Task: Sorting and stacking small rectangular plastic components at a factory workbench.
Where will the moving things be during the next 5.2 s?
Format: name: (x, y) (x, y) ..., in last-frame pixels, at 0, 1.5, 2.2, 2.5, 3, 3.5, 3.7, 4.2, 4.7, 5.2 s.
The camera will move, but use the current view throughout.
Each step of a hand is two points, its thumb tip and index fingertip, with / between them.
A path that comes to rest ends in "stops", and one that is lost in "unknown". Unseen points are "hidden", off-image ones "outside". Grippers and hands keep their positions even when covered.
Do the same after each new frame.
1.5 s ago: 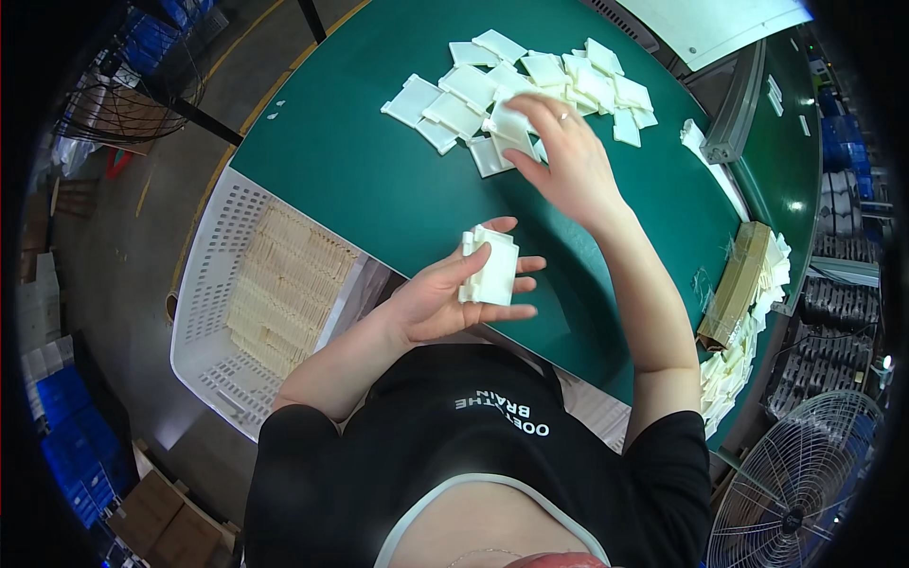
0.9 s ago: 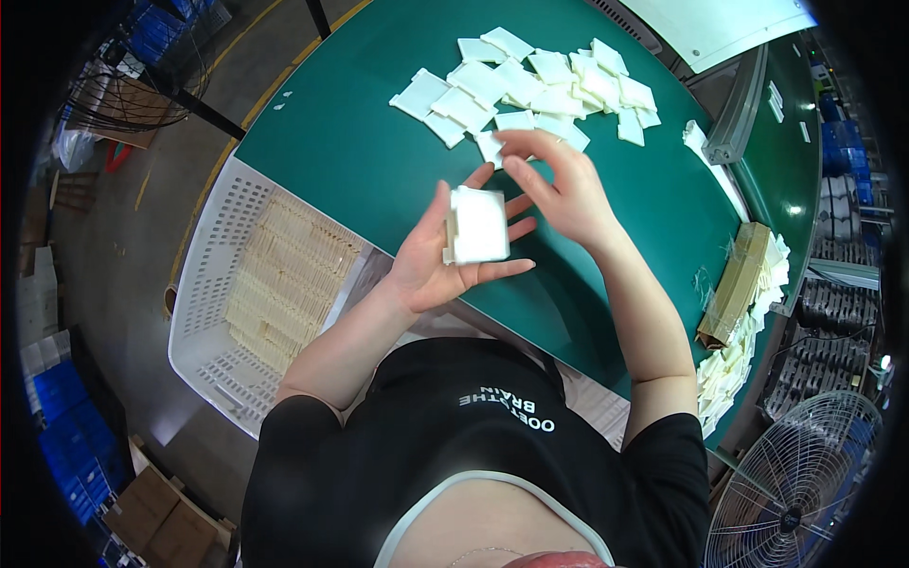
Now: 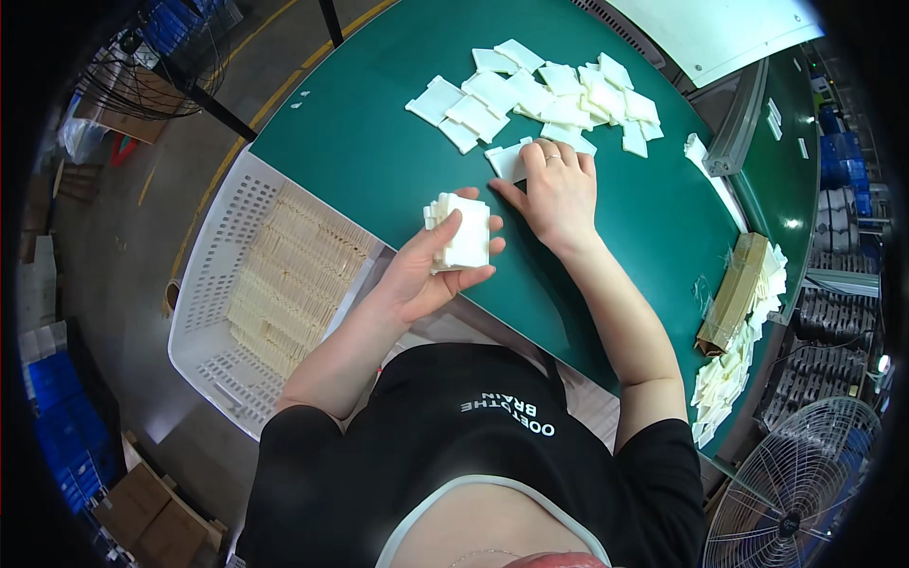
stack of white plastic plates: (459, 233) (402, 184) (406, 190) (394, 195) (485, 249) (540, 251) (539, 248) (539, 258) stops
white plastic plate: (435, 99) (435, 99) (435, 99) (455, 98) hidden hidden hidden hidden hidden hidden
white plastic plate: (460, 133) (413, 165) hidden hidden hidden hidden hidden hidden hidden hidden
left hand: (448, 212)/(472, 191) (387, 172)/(394, 142) (407, 182)/(402, 147) (377, 182)/(400, 156) (493, 246)/(508, 223) (497, 217)/(513, 181) unknown
right hand: (507, 183)/(529, 149) (432, 148)/(452, 124) (425, 123)/(447, 98) (468, 97)/(471, 85) (514, 253)/(483, 196) (537, 285)/(556, 214) (529, 282)/(557, 212) (520, 285)/(544, 219) (540, 290)/(559, 245) (537, 290)/(538, 256)

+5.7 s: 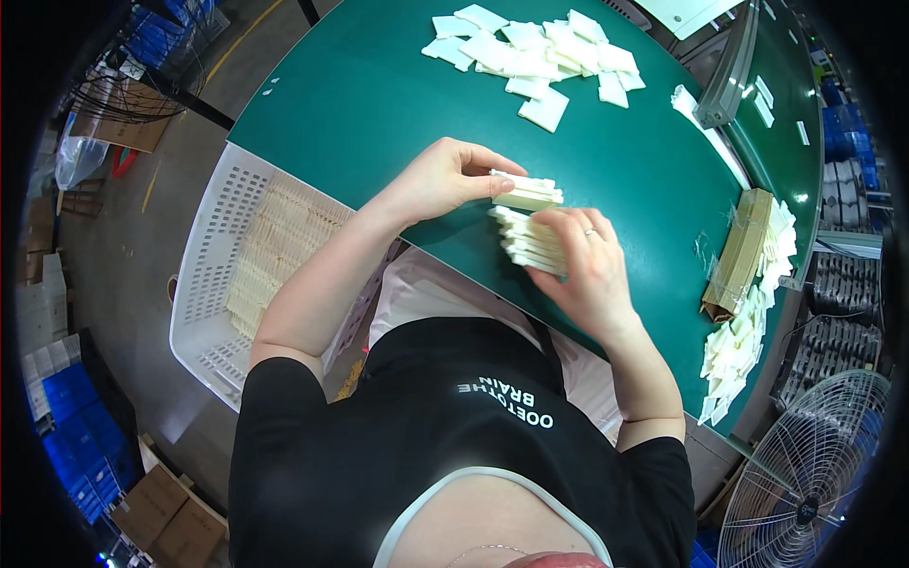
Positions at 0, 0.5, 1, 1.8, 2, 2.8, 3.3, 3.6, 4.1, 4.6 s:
stack of white plastic plates: (530, 224) (530, 216) (530, 208) (522, 220) (516, 214) (517, 204) (522, 203) (526, 202) (233, 319) (275, 323)
left hand: (512, 183)/(522, 175) (505, 178)/(519, 175) (503, 195)/(521, 177) (505, 197)/(522, 175) (504, 203)/(524, 177) (468, 163)/(499, 133) (515, 232)/(519, 148) (498, 223)/(509, 164) (240, 330)/(223, 320) (286, 334)/(263, 320)
right hand: (535, 264)/(538, 222) (541, 256)/(543, 206) (539, 241)/(542, 202) (529, 257)/(527, 229) (519, 250)/(518, 223) (501, 232)/(520, 161) (512, 226)/(528, 154) (499, 235)/(545, 142) (531, 212)/(525, 186) (496, 235)/(489, 197)

